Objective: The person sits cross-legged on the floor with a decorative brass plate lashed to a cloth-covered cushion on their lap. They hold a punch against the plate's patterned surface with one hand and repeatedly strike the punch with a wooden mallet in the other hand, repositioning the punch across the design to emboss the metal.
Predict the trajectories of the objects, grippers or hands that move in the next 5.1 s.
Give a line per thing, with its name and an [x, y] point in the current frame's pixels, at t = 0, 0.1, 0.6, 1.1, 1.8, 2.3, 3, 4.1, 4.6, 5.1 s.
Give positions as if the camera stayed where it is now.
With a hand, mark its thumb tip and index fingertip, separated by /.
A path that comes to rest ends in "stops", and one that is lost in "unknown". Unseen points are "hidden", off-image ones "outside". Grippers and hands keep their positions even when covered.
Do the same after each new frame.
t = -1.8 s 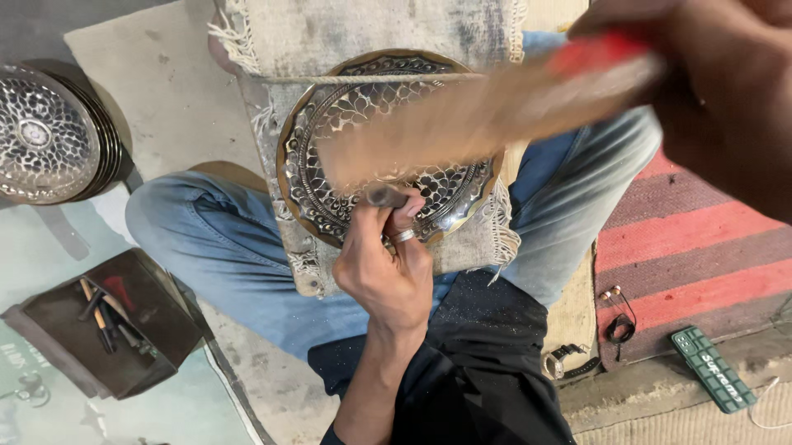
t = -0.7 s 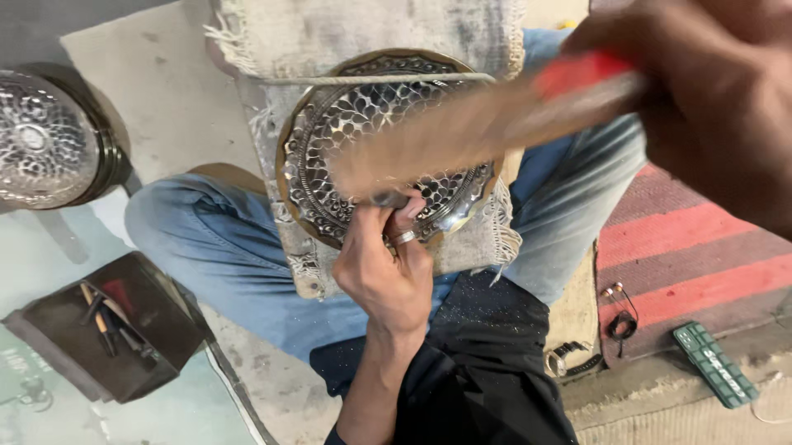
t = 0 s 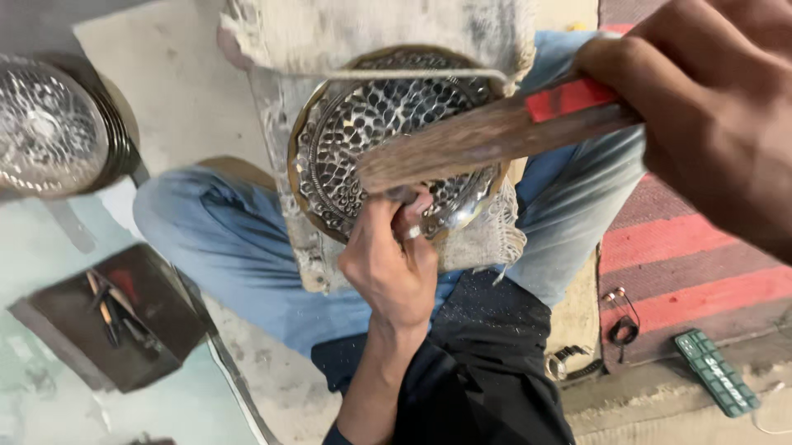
wooden mallet with red tape: [507, 130] [544, 91] [583, 38] [560, 79] [659, 11] outside [654, 159] [612, 159] [717, 130] [706, 138]
metal punch: [401, 195] [398, 191] [398, 189] [364, 207] [399, 205] [466, 176] [502, 178] [496, 177] [503, 179] [504, 182]
left hand: [404, 216]/[407, 190] [404, 214]/[407, 190] [396, 209]/[400, 179] [392, 206]/[378, 188] [425, 202]/[407, 195] [471, 195]/[475, 156] [458, 174]/[509, 166] [453, 177]/[498, 159] [460, 179]/[502, 160] [453, 180]/[504, 164]
right hand: [624, 93]/[594, 60] [621, 88]/[597, 57] [627, 79]/[599, 49] [633, 90]/[612, 46] [634, 91]/[638, 26] [677, 121]/[727, 48] [630, 178]/[689, 134] [634, 161]/[661, 121] [610, 177]/[640, 139] [603, 180]/[624, 149]

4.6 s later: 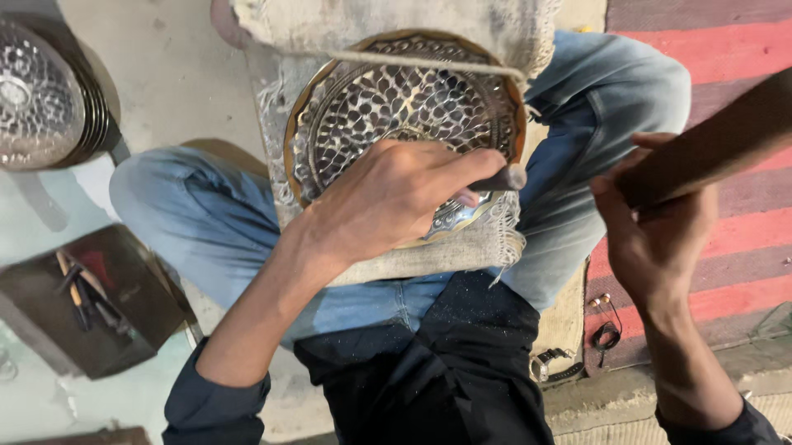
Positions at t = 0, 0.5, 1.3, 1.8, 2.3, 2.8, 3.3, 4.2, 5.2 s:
wooden mallet with red tape: [712, 146] [699, 153] [580, 178] [732, 113] [741, 133] [601, 144] [701, 115] [691, 129] [754, 87]
metal punch: [500, 180] [500, 183] [496, 184] [493, 172] [489, 172] [491, 172] [492, 173] [496, 173] [475, 162]
left hand: [456, 178]/[500, 162] [449, 179]/[502, 165] [448, 178]/[498, 166] [461, 169]/[492, 156] [455, 169]/[486, 162] [449, 172]/[483, 154] [446, 170]/[485, 157] [446, 170]/[489, 156] [443, 174]/[466, 146]
right hand: [603, 186]/[636, 149] [596, 188]/[620, 158] [593, 184]/[615, 161] [637, 171]/[693, 124] [636, 154]/[694, 114] [639, 149]/[667, 103] [610, 162]/[633, 135] [604, 167]/[625, 137] [659, 134]/[712, 91]

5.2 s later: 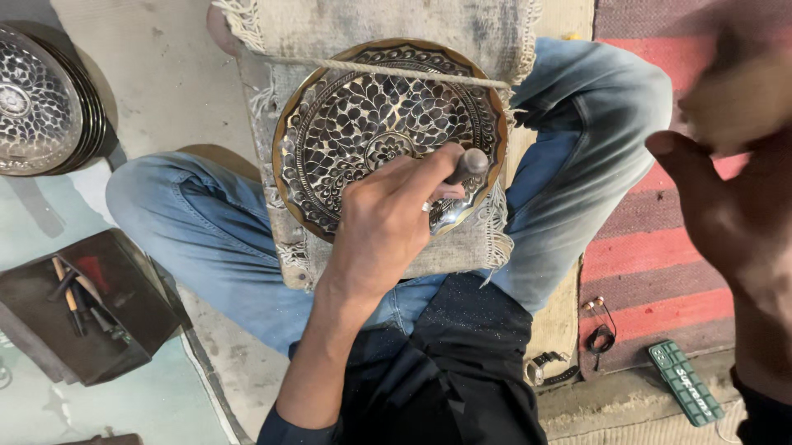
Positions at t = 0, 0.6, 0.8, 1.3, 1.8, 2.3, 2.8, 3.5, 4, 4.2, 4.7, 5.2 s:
wooden mallet with red tape: [736, 93] [643, 110] [652, 88] [696, 85] [590, 128] [555, 134] [620, 101] [584, 113] [630, 74] [612, 80] [665, 47] [567, 114]
metal punch: [467, 167] [454, 165] [456, 165] [456, 170] [457, 173] [452, 173] [446, 170] [444, 162] [434, 162] stops
left hand: [435, 179]/[457, 151] [432, 182]/[446, 147] [429, 181]/[444, 147] [424, 186]/[443, 151] [425, 185]/[444, 153] [423, 183]/[449, 150] [430, 179]/[444, 151] [434, 179]/[443, 145] [429, 177]/[429, 148] [420, 186]/[428, 151] [423, 182]/[428, 152] [417, 186]/[423, 148]
right hand: [647, 139]/[697, 97] [671, 134]/[704, 87] [672, 118]/[697, 64] [628, 125]/[643, 80] [620, 128]/[630, 109] [604, 137]/[602, 115] [612, 138]/[647, 85] [664, 110]/[654, 89] [669, 105]/[690, 72] [661, 91]/[686, 56] [630, 86]/[619, 51] [644, 105]/[618, 73]

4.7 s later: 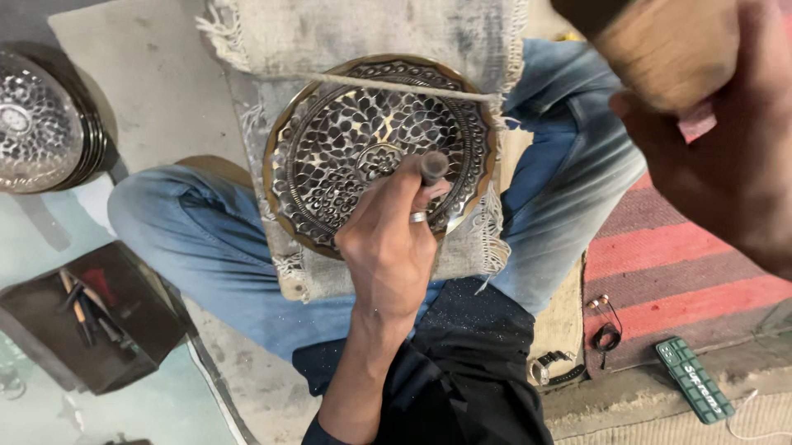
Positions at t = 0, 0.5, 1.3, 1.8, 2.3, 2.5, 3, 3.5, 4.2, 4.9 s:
wooden mallet with red tape: [662, 43] [565, 113] [671, 54] [547, 124] [738, 11] [599, 60] [588, 22] [517, 88] [494, 108] [520, 53]
metal punch: [432, 168] [430, 167] [434, 168] [435, 171] [391, 179] [399, 181] [402, 182] [400, 176] [402, 181] [396, 178]
left hand: [422, 185]/[425, 155] [416, 189]/[420, 152] [418, 183]/[424, 153] [418, 176]/[424, 155] [405, 187]/[399, 171] [406, 193]/[406, 176] [409, 191]/[408, 171] [407, 190]/[405, 165] [401, 197]/[401, 167] [397, 194]/[400, 167]
right hand: [628, 84]/[615, 49] [643, 101]/[615, 70] [616, 109]/[627, 70] [611, 116]/[632, 97] [690, 86]/[711, 60] [683, 80]/[696, 51] [642, 60]/[642, 14] [589, 82]/[578, 2] [605, 58]/[557, 11] [599, 59]/[564, 26]

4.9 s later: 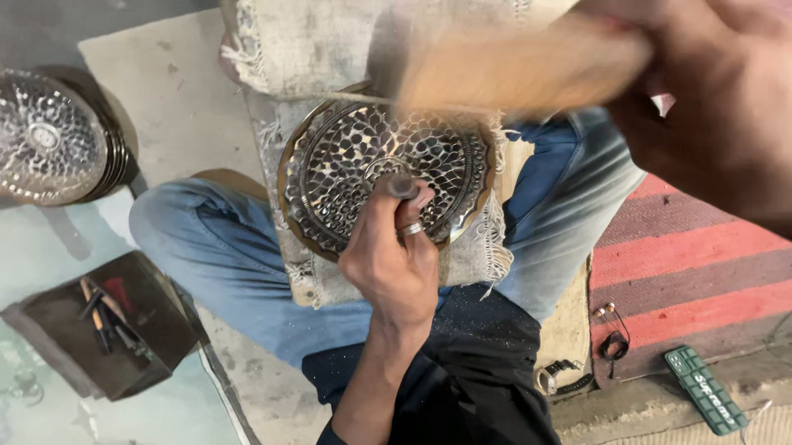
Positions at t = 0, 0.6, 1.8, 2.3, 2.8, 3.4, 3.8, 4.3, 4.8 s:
wooden mallet with red tape: [520, 68] [510, 121] [524, 126] [529, 93] [505, 115] [500, 122] [502, 121] [499, 117] [539, 33]
right hand: [596, 72]/[561, 43] [603, 74]/[561, 44] [610, 85]/[599, 19] [587, 94]/[577, 10] [610, 71]/[562, 20] [603, 62]/[562, 26] [598, 73]/[577, 44] [603, 69]/[565, 43] [599, 68]/[581, 20]

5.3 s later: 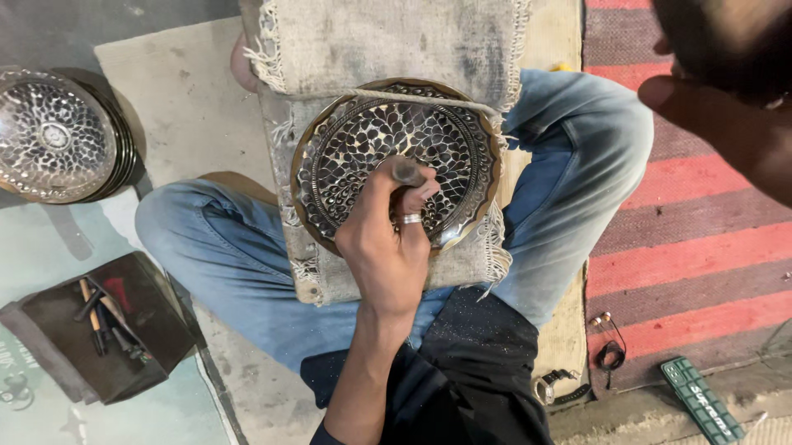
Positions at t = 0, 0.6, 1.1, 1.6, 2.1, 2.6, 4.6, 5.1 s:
wooden mallet with red tape: [724, 37] [568, 106] [619, 36] [571, 54] [521, 121] [549, 97] [551, 131] [559, 150]
left hand: [414, 182]/[416, 166] [407, 198]/[412, 165] [407, 192]/[410, 167] [406, 198]/[409, 167] stops
right hand: [655, 89]/[668, 57] [653, 87]/[665, 47] [634, 81]/[651, 19] [621, 86]/[595, 45] [610, 85]/[575, 55] [610, 92]/[589, 54] [484, 196]/[505, 149] [486, 190]/[505, 148]

